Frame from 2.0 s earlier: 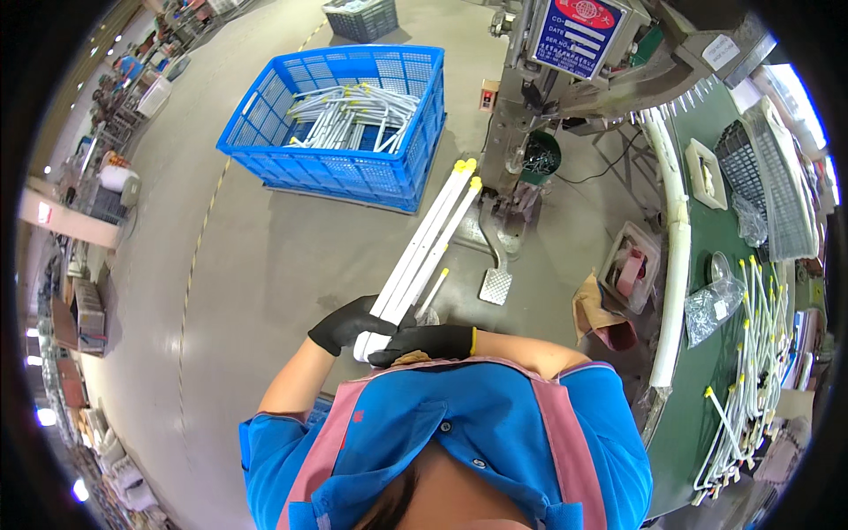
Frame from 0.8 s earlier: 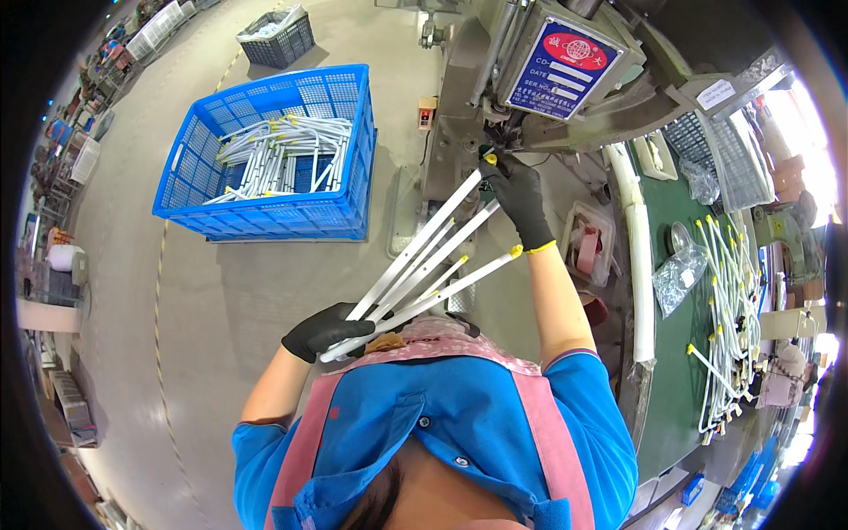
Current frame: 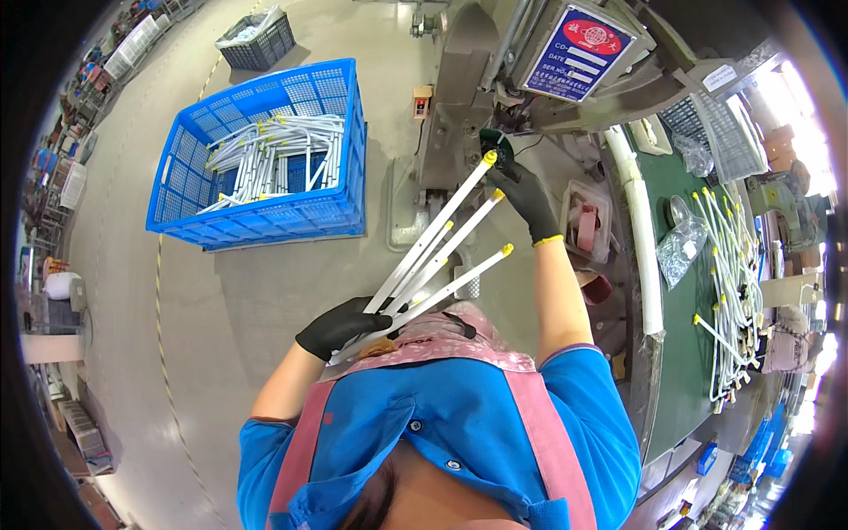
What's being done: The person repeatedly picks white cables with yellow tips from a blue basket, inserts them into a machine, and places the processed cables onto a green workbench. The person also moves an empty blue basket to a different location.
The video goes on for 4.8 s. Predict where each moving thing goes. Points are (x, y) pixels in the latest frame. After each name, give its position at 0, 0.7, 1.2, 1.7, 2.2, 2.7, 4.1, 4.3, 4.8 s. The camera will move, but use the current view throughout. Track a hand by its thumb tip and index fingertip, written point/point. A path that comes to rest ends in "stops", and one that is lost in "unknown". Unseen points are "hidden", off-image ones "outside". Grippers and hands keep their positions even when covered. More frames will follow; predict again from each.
left hand: (389, 322)/(397, 310) (395, 320)/(401, 308) (390, 317)/(401, 306) (391, 330)/(403, 322) (390, 334)/(397, 316) (386, 336)/(395, 318) (380, 326)/(385, 323) (381, 328)/(384, 324) (386, 328)/(394, 316)
right hand: (493, 172)/(495, 169) (500, 172)/(500, 168) (494, 147)/(497, 137) (488, 153)/(491, 146) (494, 203)/(494, 204) (499, 151)/(504, 143) (471, 149)/(471, 149) (474, 153)/(474, 155) (489, 226)/(480, 234)

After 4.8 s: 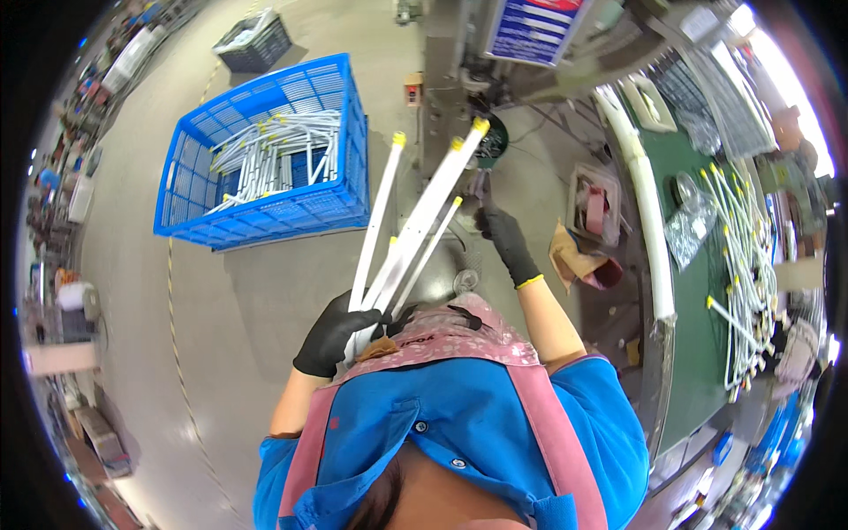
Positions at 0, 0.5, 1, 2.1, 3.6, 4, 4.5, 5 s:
bundle of white bent tubes with yellow tips: (395, 258) (405, 211) (491, 216) (479, 233) (440, 273) (439, 279) (441, 272) (447, 270)
left hand: (376, 315)/(385, 303) (384, 216)/(386, 166) (370, 270)/(404, 211) (464, 299)/(463, 284) (426, 332)/(424, 320) (431, 335)/(429, 325) (440, 334)/(434, 321) (444, 333)/(440, 324)
right hand: (485, 209)/(477, 218) (467, 282)/(422, 305) (586, 204)/(550, 186) (514, 269)/(488, 263) (475, 138)/(470, 127) (462, 137)/(464, 126) (476, 154)/(472, 145) (475, 146)/(468, 142)

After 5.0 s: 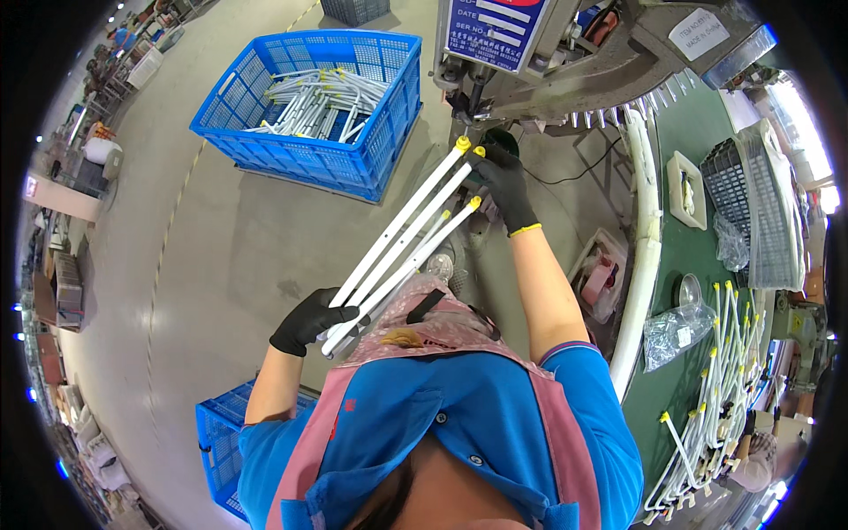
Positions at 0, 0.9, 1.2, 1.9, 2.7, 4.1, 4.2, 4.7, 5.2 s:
bundle of white bent tubes with yellow tips: (391, 258) (388, 251) (385, 261) (380, 256) (375, 245) (333, 281) (307, 282) (269, 360) outside
left hand: (358, 312)/(365, 305) (358, 312)/(362, 307) (356, 324)/(363, 320) (343, 318)/(353, 309) (351, 320)/(356, 306) (337, 321)/(342, 305) (318, 324)/(322, 303) (277, 353)/(258, 325) outside
right hand: (472, 156)/(471, 151) (463, 135)/(465, 127) (463, 137)/(467, 132) (473, 183)/(473, 177) (463, 139)/(467, 128) (454, 224)/(452, 231) (445, 231)/(442, 236) (365, 287)/(360, 289) (308, 489)/(324, 484)

